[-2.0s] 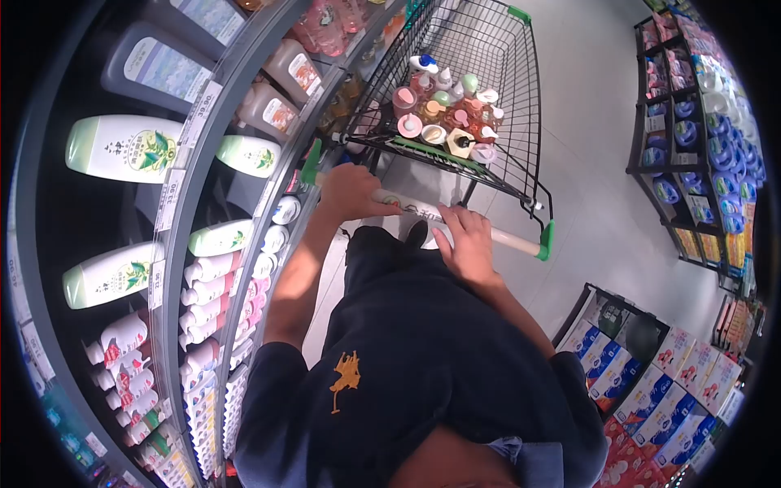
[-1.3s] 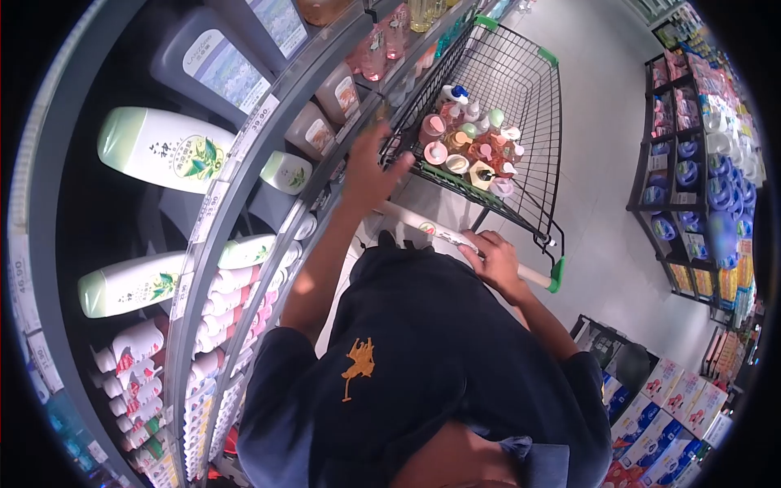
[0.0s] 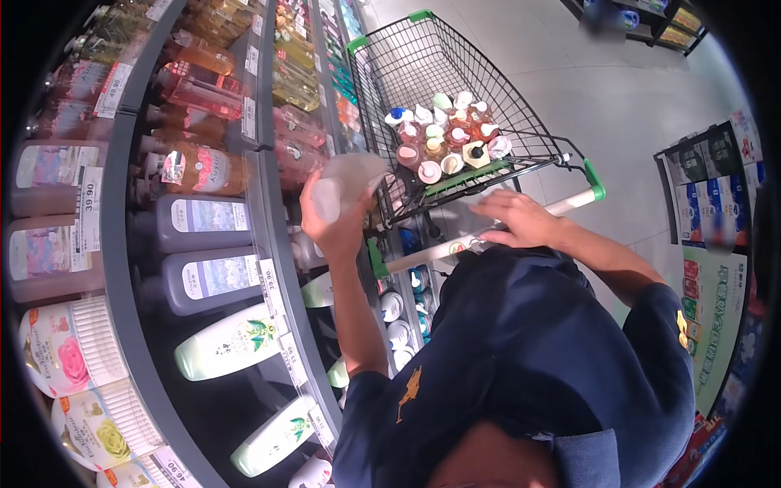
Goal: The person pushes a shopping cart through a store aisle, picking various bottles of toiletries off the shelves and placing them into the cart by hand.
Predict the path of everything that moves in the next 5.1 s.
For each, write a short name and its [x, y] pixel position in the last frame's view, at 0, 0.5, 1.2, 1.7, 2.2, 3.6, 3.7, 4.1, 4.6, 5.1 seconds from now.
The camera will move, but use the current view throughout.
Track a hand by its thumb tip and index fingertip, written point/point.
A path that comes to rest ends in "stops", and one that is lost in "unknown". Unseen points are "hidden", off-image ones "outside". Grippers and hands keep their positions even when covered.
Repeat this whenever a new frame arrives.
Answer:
wire shopping cart with green trim: [454, 132] [419, 114] [437, 117] [434, 112] [417, 93] [431, 77] [433, 76] [435, 77] [378, 14] [399, 50]
frosted beige pump bottle: [345, 185] [482, 139] [451, 76] [459, 89] [445, 50] stops
translucent pink pump bottle: [299, 126] [299, 126] [299, 126] [299, 126] [299, 126] [298, 123] [297, 123] [306, 104] [391, 53] [407, 2]
left hand: [365, 191]/[317, 172] [412, 177]/[365, 139] [451, 233]/[443, 229] [440, 228]/[440, 219] [471, 209]/[441, 202] [295, 114]/[281, 134] [295, 113]/[279, 129] [322, 102]/[299, 94] [401, 54]/[380, 42] [409, 135]/[398, 128]
right hand: [486, 243]/[476, 214] [473, 163]/[467, 100] [451, 80]/[445, 63] [465, 85]/[459, 75] [494, 77]/[487, 59] [526, 72]/[513, 62] [526, 73]/[514, 62] [528, 77]/[515, 63] [397, 63]/[373, 27] [402, 9]/outside

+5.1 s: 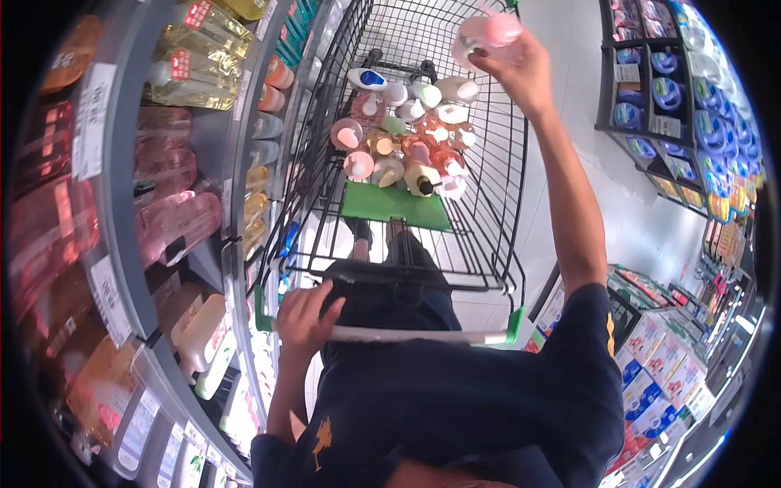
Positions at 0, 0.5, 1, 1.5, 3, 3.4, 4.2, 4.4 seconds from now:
wire shopping cart with green trim: [403, 146] [401, 130] [409, 126] [407, 117] [403, 110] [413, 116] [405, 116] [401, 114]
translucent pink pump bottle: [488, 41] [448, 62] [434, 43] [408, 54] [396, 45] stops
left hand: [338, 302]/[328, 285] [331, 294]/[321, 284] [334, 290]/[323, 281] [331, 283]/[321, 275] [325, 273]/[316, 266] [325, 272]/[316, 268] stops
right hand: [473, 55]/[489, 28] [451, 80]/[449, 58] [431, 64]/[435, 38] [405, 82]/[402, 55] [457, 95]/[455, 84] [476, 100]/[473, 83] [467, 91]/[475, 84] [471, 93]/[478, 81]

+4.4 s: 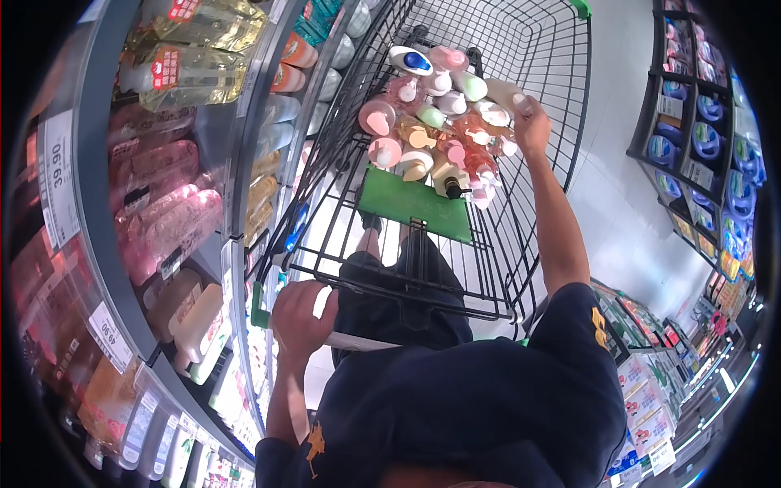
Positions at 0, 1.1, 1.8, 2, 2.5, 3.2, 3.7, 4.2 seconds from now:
wire shopping cart with green trim: [439, 140] [431, 139] [444, 107] [439, 112] [322, 317] [445, 88] [450, 72] [474, 44]
frosted beige pump bottle: [509, 98] [515, 60] stops
clear yellow pump bottle: [193, 77] [193, 77] [194, 101] [189, 109] [252, 221] [530, 8] [488, 28] outside
left hand: [333, 293]/[323, 287] [340, 256]/[329, 239] [180, 122]/[157, 115] [188, 127]/[151, 130] [252, 349]/[153, 240] [351, 265]/[345, 242] [343, 243]/[344, 227] [374, 214]/[353, 197]
right hand: [517, 108]/[527, 96] [537, 205]/[562, 186] [541, 209]/[560, 189] [536, 200]/[562, 183] [266, 355]/[184, 316] [511, 13]/outside [478, 36]/[504, 22] [562, 112]/[582, 96]

